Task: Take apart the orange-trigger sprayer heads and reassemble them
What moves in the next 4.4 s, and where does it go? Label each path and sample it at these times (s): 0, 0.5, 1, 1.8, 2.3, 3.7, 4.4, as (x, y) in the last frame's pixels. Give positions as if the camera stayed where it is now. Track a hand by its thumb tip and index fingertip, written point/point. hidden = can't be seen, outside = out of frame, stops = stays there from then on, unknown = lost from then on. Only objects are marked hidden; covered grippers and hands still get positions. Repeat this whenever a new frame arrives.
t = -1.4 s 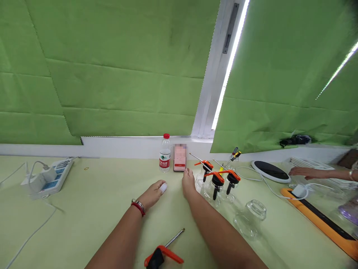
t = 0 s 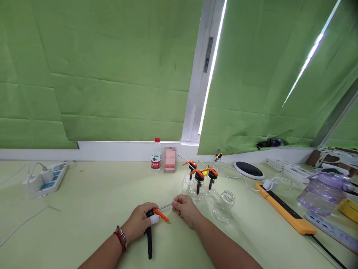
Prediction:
black sprayer head with metal spout: (150, 214) (149, 212) (148, 212) (143, 204) (143, 203) (149, 211) (150, 206)
orange trigger lever: (161, 214) (159, 212) (159, 213) (150, 200) (150, 197) (158, 198) (150, 212)
black pump cylinder: (150, 245) (149, 242) (148, 243) (153, 224) (155, 220) (162, 217) (168, 223)
left hand: (159, 216)/(161, 211) (159, 214)/(159, 211) (157, 214)/(159, 210) (151, 202)/(150, 202) (150, 201)/(149, 197) (155, 200)/(154, 212) (161, 216)/(152, 196)
right hand: (170, 201)/(173, 205) (170, 197)/(170, 203) (170, 198)/(169, 202) (168, 210)/(165, 210) (170, 210)/(165, 213) (164, 215)/(165, 226) (167, 206)/(168, 230)

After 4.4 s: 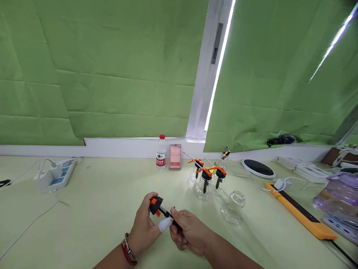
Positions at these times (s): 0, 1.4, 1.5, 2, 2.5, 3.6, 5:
black sprayer head with metal spout: (156, 204) (159, 205) (159, 204) (166, 203) (166, 202) (167, 202) (161, 194)
orange trigger lever: (156, 210) hidden hidden hidden hidden hidden (161, 189)
black pump cylinder: (175, 223) (165, 219) (165, 217) (170, 213) (170, 212) (170, 211) (168, 213)
left hand: (167, 215)/(158, 194) (167, 223)/(161, 192) (166, 219)/(160, 190) (171, 215)/(167, 190) (171, 213)/(168, 190) (170, 214)/(169, 193) (170, 218)/(168, 203)
right hand: (173, 205)/(175, 230) (167, 221)/(164, 226) (171, 214)/(168, 210) (175, 208)/(167, 207) (174, 209)/(166, 208) (174, 209)/(167, 207) (173, 214)/(175, 223)

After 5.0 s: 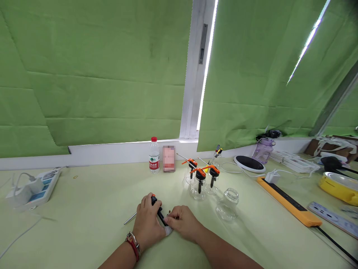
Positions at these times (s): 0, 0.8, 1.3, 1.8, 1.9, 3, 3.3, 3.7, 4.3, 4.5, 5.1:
black sprayer head with metal spout: (154, 201) (138, 206) (140, 206) (140, 206) (140, 206) (140, 206) (140, 206) (139, 207) (145, 218) (145, 216) (149, 226)
orange trigger lever: (153, 197) (132, 213) (134, 215) (134, 215) (134, 215) (134, 215) (134, 215) (135, 218) (136, 225) (133, 225) (135, 231)
black pump cylinder: (163, 220) (165, 224) (168, 220) (175, 211) (181, 208) (181, 208) (180, 208) (177, 209) (176, 211) stops
small metal spring: hidden hidden (165, 217) (166, 218) (166, 215) (180, 204) stops
thin metal pin: hidden hidden hidden hidden hidden hidden hidden hidden (150, 233) (148, 219) (155, 212)
left hand: (166, 224)/(162, 208) (152, 226)/(160, 211) (160, 228)/(167, 217) (161, 224)/(166, 217) (160, 221)/(165, 221) (174, 201)/(181, 202) (162, 201)/(170, 197) (141, 214)/(138, 204) (141, 226)/(152, 215) (145, 223)/(153, 213) (145, 232)/(157, 226)
right hand: (168, 220)/(171, 229) (171, 220)/(169, 221) (172, 212)/(172, 215) (180, 203)/(181, 206) (184, 202)/(184, 203) (182, 211)/(183, 204) (182, 211)/(183, 205) (181, 209)/(181, 201) (149, 218)/(150, 217) (148, 229)/(149, 211) (157, 198)/(159, 205)

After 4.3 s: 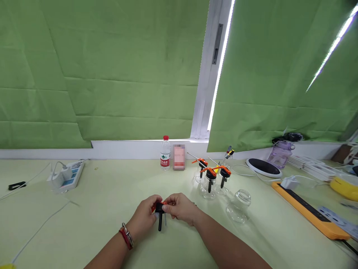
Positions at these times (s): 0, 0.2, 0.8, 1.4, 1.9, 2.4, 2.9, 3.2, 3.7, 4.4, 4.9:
black sprayer head with metal spout: (159, 208) (159, 206) (163, 215) (158, 202) (174, 189) (159, 196) (134, 194) (133, 195) stops
orange trigger lever: (154, 210) (152, 209) (156, 213) (153, 217) (153, 215) (152, 205) stops
thin metal pin: (166, 219) (164, 207) (169, 202) stops
black sprayer head with orange trigger: (211, 174) (211, 174) (211, 174) (211, 174) (211, 174) (211, 174) (210, 173) (213, 176) (170, 216) (158, 214) (159, 214)
clear plastic bottle: (208, 191) (208, 191) (208, 191) (208, 191) (208, 191) (208, 191) (208, 191) (209, 198) (170, 242) (159, 244) (162, 244)
black pump cylinder: (210, 187) (210, 187) (210, 187) (210, 187) (210, 187) (210, 187) (209, 188) (210, 195) (168, 252) (155, 247) (158, 248)
left hand: (155, 214)/(164, 206) (158, 213)/(165, 205) (159, 220)/(169, 216) (158, 209)/(159, 201) (154, 198)/(152, 205) (163, 197)/(163, 188) (137, 193)/(132, 197) (154, 196)/(149, 181) (183, 240)/(183, 216) (165, 213)/(166, 215) (165, 211)/(166, 215)
right hand: (162, 209)/(163, 208) (162, 218)/(161, 202) (168, 192)/(171, 198) (167, 204)/(165, 214) (179, 191)/(177, 198) (173, 196)/(169, 197) (207, 175)/(209, 169) (206, 177)/(210, 168) (194, 190)/(191, 206) (191, 204)/(187, 202) (195, 201)/(194, 205)

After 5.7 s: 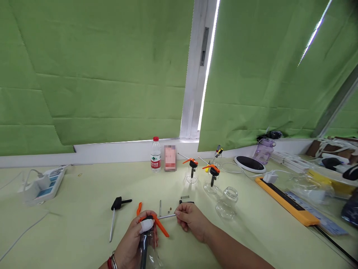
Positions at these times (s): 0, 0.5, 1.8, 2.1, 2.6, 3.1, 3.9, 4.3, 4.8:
black sprayer head with orange trigger: (148, 222) (148, 221) (139, 214) (143, 218) (145, 222) (150, 221) (148, 223) (158, 231) (159, 227)
clear plastic bottle: (149, 253) (148, 253) (152, 247) (164, 251) (170, 242) (172, 257) (223, 205) (222, 202) (222, 202)
black pump cylinder: (144, 257) (143, 257) (148, 244) (160, 249) (166, 233) (169, 247) (170, 221) (177, 231) (174, 226)
left hand: (155, 220)/(155, 217) (155, 220)/(156, 217) (143, 208)/(145, 204) (149, 214)/(149, 208) (150, 208)/(150, 219) (158, 213)/(157, 225) (152, 209)/(153, 220) (161, 223)/(156, 207) (168, 228)/(161, 238)
right hand: (175, 210)/(177, 216) (175, 210)/(177, 213) (165, 221)/(164, 243) (174, 233)/(168, 238) (176, 244)/(175, 212) outside/(170, 261) (222, 202)/(228, 184) (184, 236)/(172, 223) (179, 224)/(175, 223)

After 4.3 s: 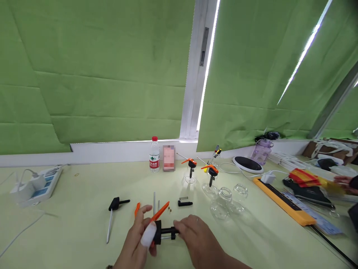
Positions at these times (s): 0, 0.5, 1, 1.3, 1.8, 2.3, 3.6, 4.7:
black sprayer head with orange trigger: (156, 232) (157, 228) (157, 222) (157, 222) (155, 222) (154, 221) (158, 227) (158, 226)
black pump cylinder: (175, 232) (173, 227) (167, 221) (168, 220) (167, 220) (167, 219) (190, 203) (183, 207)
left hand: (159, 224)/(155, 208) (166, 228)/(159, 239) (163, 219)/(162, 231) (163, 219)/(161, 231) (162, 218)/(160, 230) (161, 217)/(160, 229) (164, 224)/(158, 232) (164, 225)/(158, 232)
right hand: (182, 237)/(170, 224) (177, 225)/(174, 224) (174, 221)/(168, 220) (174, 220)/(169, 218) (173, 220)/(169, 219) (174, 219)/(169, 216) (195, 196)/(195, 203) (180, 212)/(174, 197)

